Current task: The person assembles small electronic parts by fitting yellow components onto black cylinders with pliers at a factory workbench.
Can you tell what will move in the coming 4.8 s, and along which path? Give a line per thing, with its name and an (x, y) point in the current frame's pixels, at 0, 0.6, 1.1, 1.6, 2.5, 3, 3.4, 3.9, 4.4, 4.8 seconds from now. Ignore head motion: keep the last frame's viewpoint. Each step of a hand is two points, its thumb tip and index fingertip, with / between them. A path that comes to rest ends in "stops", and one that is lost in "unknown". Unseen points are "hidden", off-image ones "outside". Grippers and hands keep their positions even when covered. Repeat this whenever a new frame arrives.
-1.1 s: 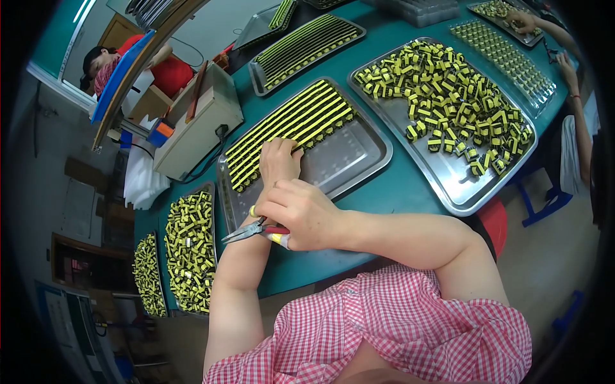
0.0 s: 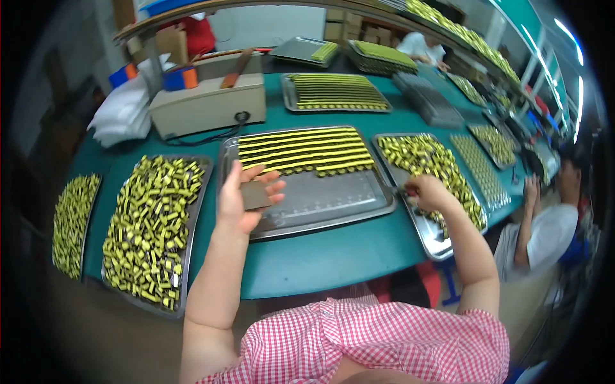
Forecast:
red-handled needle-nose pliers: (407, 192) (410, 190) (380, 177) (324, 194) (321, 186) (320, 192) stops
flat brown rectangular block: (255, 195) (269, 202) (294, 224) (297, 225) (284, 215) (279, 213) (279, 213) (274, 205) (272, 202) (270, 200)
small yellow and black component: hidden hidden (372, 183) (308, 191) (289, 187) stops
small yellow and black component: hidden hidden hidden (308, 206) (321, 191) (327, 183) stops
left hand: (234, 161)/(263, 166) (262, 168)/(280, 175) (299, 189)/(313, 197) (298, 191)/(314, 198) (284, 189)/(292, 183) (280, 187)/(282, 178) (283, 188)/(283, 177) (285, 188)/(284, 179) stops
right hand: (415, 196)/(409, 189) (418, 198)/(414, 191) (377, 190)/(375, 171) (315, 212)/(310, 192) (316, 194)/(325, 183) (322, 198)/(329, 180) (322, 199)/(329, 182) (323, 200)/(331, 184) (329, 200)/(334, 184) (324, 200)/(330, 184)

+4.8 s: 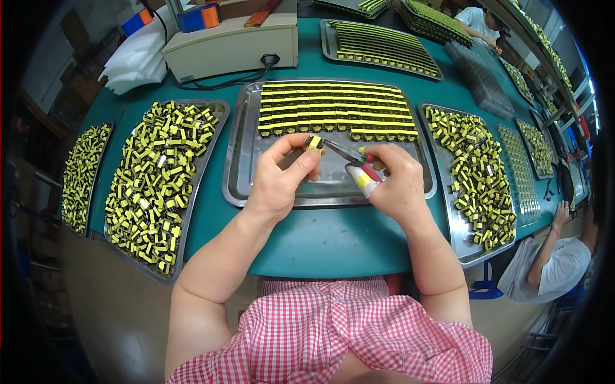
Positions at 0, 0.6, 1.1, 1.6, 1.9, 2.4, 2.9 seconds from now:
left hand: (314, 152)/(316, 142) (317, 155)/(316, 137) (324, 163)/(322, 140) (325, 159)/(326, 137) (315, 151)/(322, 132) (317, 155)/(322, 134) (323, 157)/(323, 134)

